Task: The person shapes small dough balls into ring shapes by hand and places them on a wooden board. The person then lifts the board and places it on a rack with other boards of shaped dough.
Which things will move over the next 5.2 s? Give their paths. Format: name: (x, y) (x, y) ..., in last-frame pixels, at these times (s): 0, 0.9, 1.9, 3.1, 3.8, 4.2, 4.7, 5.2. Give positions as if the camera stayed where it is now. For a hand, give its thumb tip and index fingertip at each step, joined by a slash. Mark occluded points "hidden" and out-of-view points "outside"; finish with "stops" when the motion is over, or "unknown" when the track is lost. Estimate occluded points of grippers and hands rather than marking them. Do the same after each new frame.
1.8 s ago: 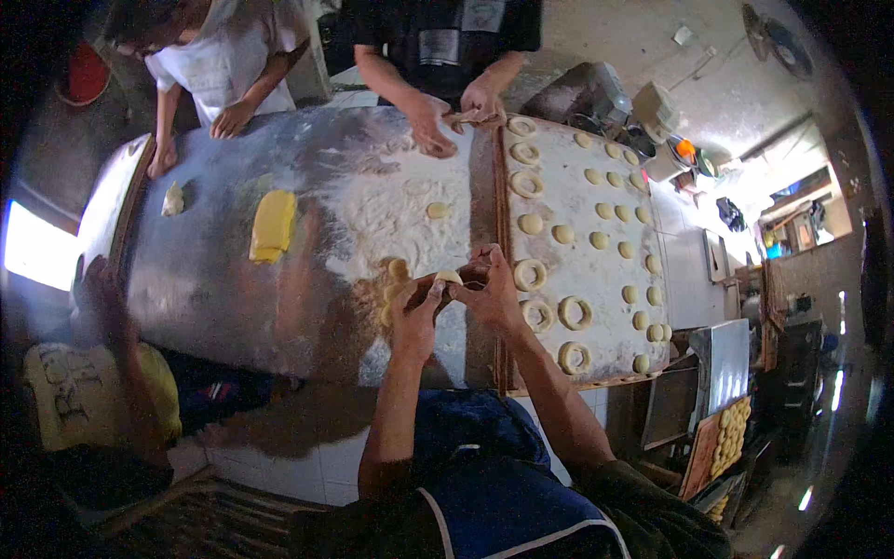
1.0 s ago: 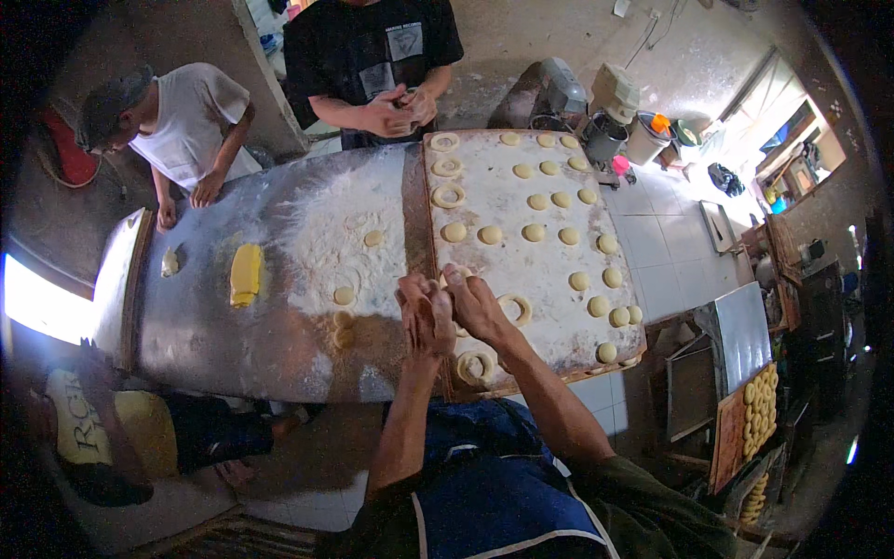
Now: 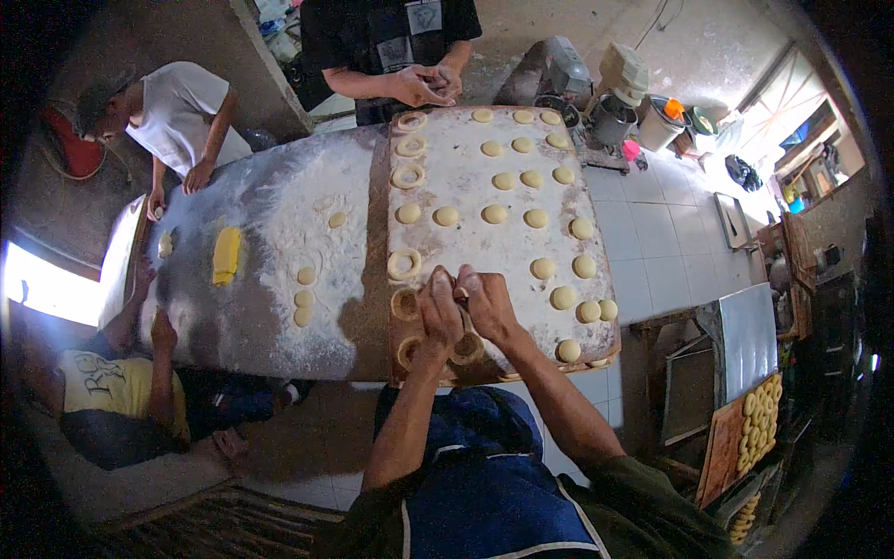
dough piece: (460, 292) (452, 256) stops
dough piece: (563, 298) (562, 296) (326, 268) (403, 302) (528, 338) stops
dough piece: (543, 267) (538, 265) hidden (317, 298) stops
dough piece: (568, 349) (568, 349) (568, 349) (568, 349) (568, 347) (568, 346) (366, 316) (338, 314)
left hand: (445, 279)/(438, 268) (546, 265)/(544, 248) (324, 277)/(321, 266) (384, 280)/(402, 285) (511, 312)/(504, 303) (527, 325)/(519, 309) (340, 351)/(336, 348) (333, 318)/(337, 313)
right hand: (465, 266)/(464, 296) (576, 311)/(575, 292) (334, 271)/(338, 258) (413, 271)/(410, 305) (530, 347)/(541, 335) (566, 350)/(572, 338) (367, 327)/(374, 311) (343, 317)/(351, 296)

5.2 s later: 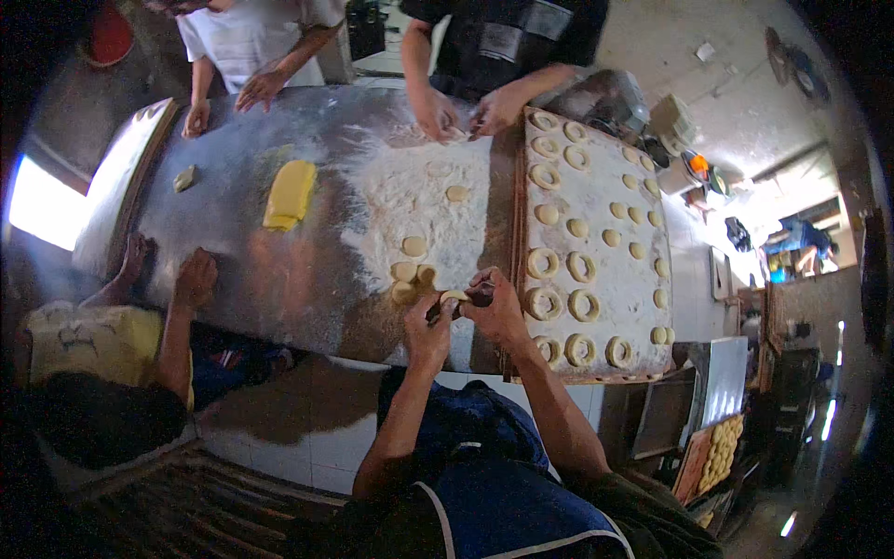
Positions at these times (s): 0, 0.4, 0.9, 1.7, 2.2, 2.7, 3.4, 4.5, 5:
dough piece: (454, 298) (505, 302) (592, 323) (617, 337) (620, 314) stops
dough piece: (658, 335) (658, 335) (658, 335) (658, 335) (658, 335) (573, 317) (457, 295) (517, 303) (584, 327)
dough piece: (668, 335) (668, 335) (668, 335) (668, 335) (667, 335) (659, 330) (470, 263) stops
left hand: (448, 301)/(447, 296) (505, 313)/(500, 293) (572, 297)/(580, 309) (616, 313)/(605, 314) (645, 318)/(641, 306) (588, 327)/(579, 311) (453, 292)/(453, 291) (508, 290)/(501, 285) (560, 297)/(565, 302)
right hand: (458, 302)/(471, 282) (521, 290)/(513, 289) (619, 303)/(580, 322) (646, 320)/(616, 337) (657, 335)/(670, 324) (653, 335)/(662, 323) (461, 303)/(464, 284) (543, 272)/(516, 303) (620, 307)/(586, 328)

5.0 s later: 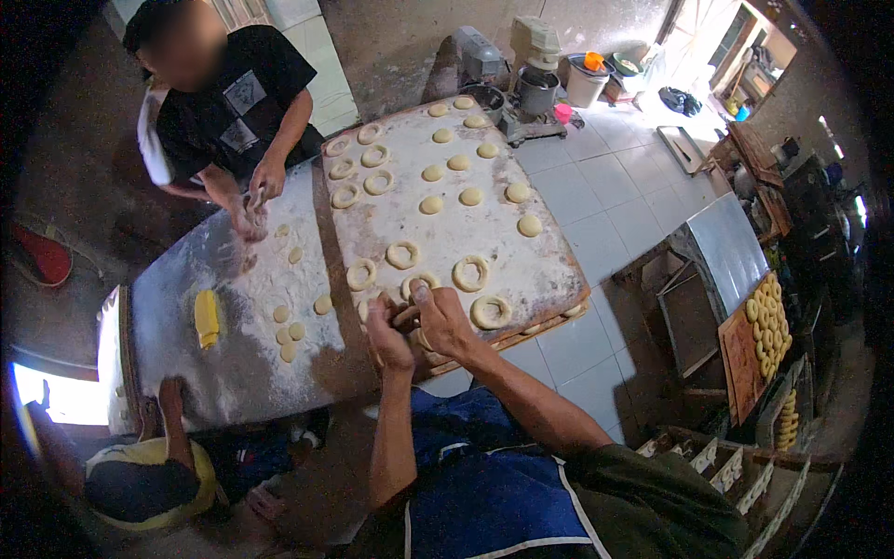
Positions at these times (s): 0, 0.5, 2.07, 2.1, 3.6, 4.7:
dough piece: (407, 317) (469, 312) (539, 306) stops
dough piece: (529, 225) (529, 225) (333, 319) (317, 312) (354, 320) (569, 285)
left hand: (378, 300)/(395, 300) (441, 290)/(464, 299) (328, 387)/(326, 385) (320, 390)/(319, 389) (333, 316)/(347, 319) (554, 268)/(542, 260)
right hand: (412, 281)/(413, 316) (490, 278)/(471, 315) (347, 313)/(346, 298) (320, 320)/(318, 306) (360, 288)/(367, 324) (580, 295)/(595, 285)

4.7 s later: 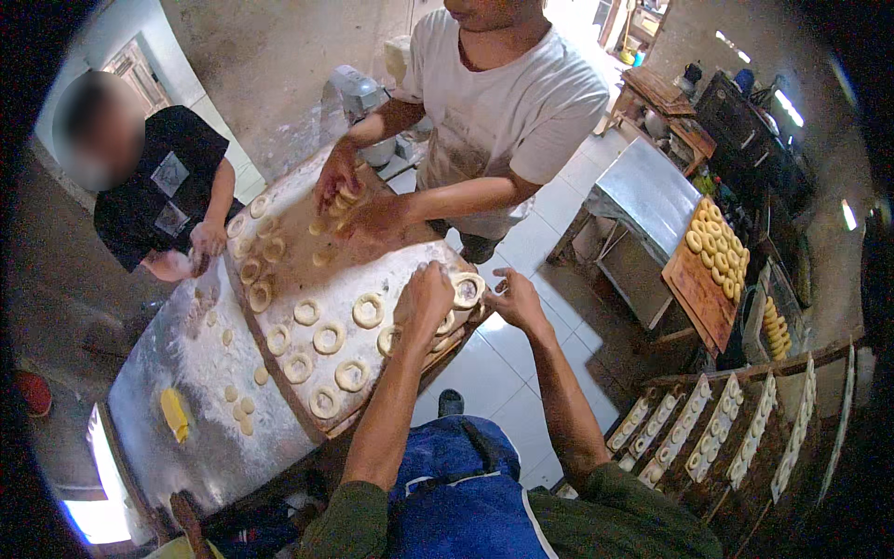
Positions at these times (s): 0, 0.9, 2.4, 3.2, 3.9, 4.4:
dough piece: (246, 426) (255, 425) (291, 379) (413, 282) stops
left hand: (447, 277)/(435, 273) (261, 432)/(250, 429) (271, 372)/(291, 379) (389, 263)/(378, 267) (240, 405)/(234, 400) (248, 424)/(251, 414)
right hand: (483, 294)/(497, 279) (298, 449)/(288, 431) (284, 368)/(312, 384) (433, 279)/(438, 264) (397, 359)/(384, 341) (257, 421)/(259, 407)

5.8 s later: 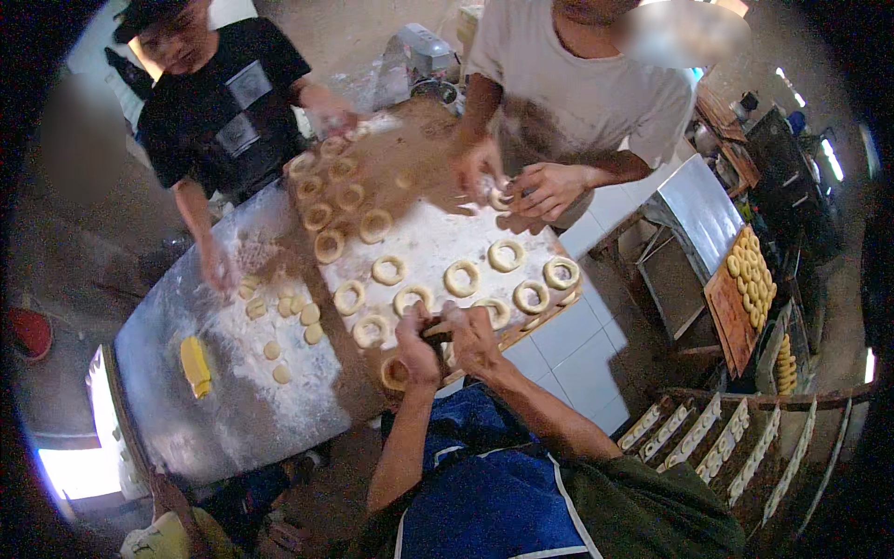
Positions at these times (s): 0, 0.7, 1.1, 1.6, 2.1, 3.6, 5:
dough piece: (439, 328) (543, 287) (536, 232) stops
dough piece: (281, 373) (281, 373) (281, 373) (281, 373) (310, 372) (349, 330) (422, 237)
left hand: (404, 311)/(423, 317) (546, 267)/(536, 274) (521, 224)/(508, 219) (358, 365)/(349, 361) (307, 371)/(302, 368) (316, 327)/(341, 324) (385, 284)/(373, 271)
right hand: (441, 306)/(445, 335) (559, 268)/(550, 291) (537, 240)/(544, 230) (542, 231)/(549, 210) (338, 381)/(332, 356) (343, 313)/(373, 337) (452, 257)/(445, 240)

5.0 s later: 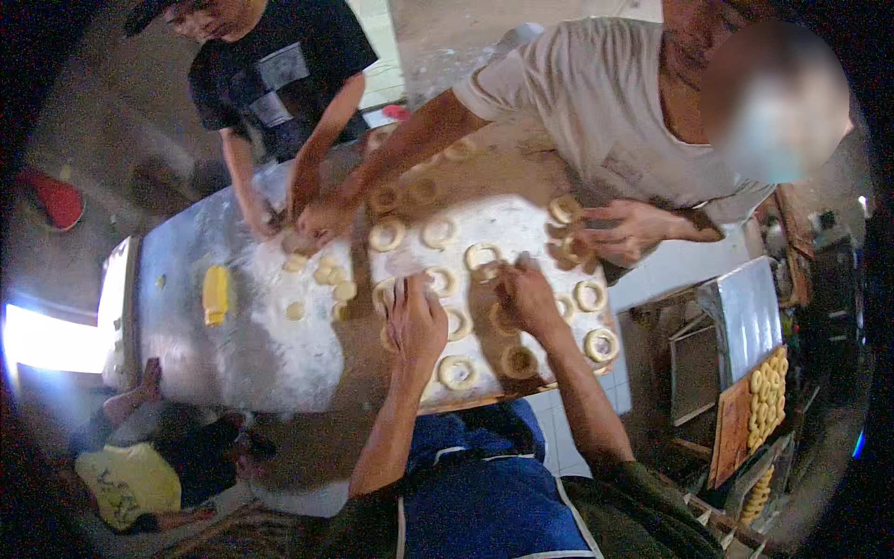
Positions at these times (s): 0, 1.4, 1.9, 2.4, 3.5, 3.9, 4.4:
dough piece: (341, 312) (341, 312) (341, 312) (341, 312) (341, 312) (341, 308) (325, 350)
dough piece: (295, 310) (323, 361) (380, 331) (463, 301) (534, 258) stops
left hand: (431, 294)/(423, 277) (318, 365)/(315, 346) (349, 316)/(364, 326) (444, 285)/(454, 288) (509, 259)/(500, 243) (340, 310)/(326, 303) (317, 360)/(319, 345)
right hand: (505, 287)/(504, 268) (318, 361)/(313, 331) (383, 312)/(390, 339) (475, 285)/(472, 313) (545, 289)/(568, 257) (472, 369)/(475, 337) (325, 359)/(329, 345)

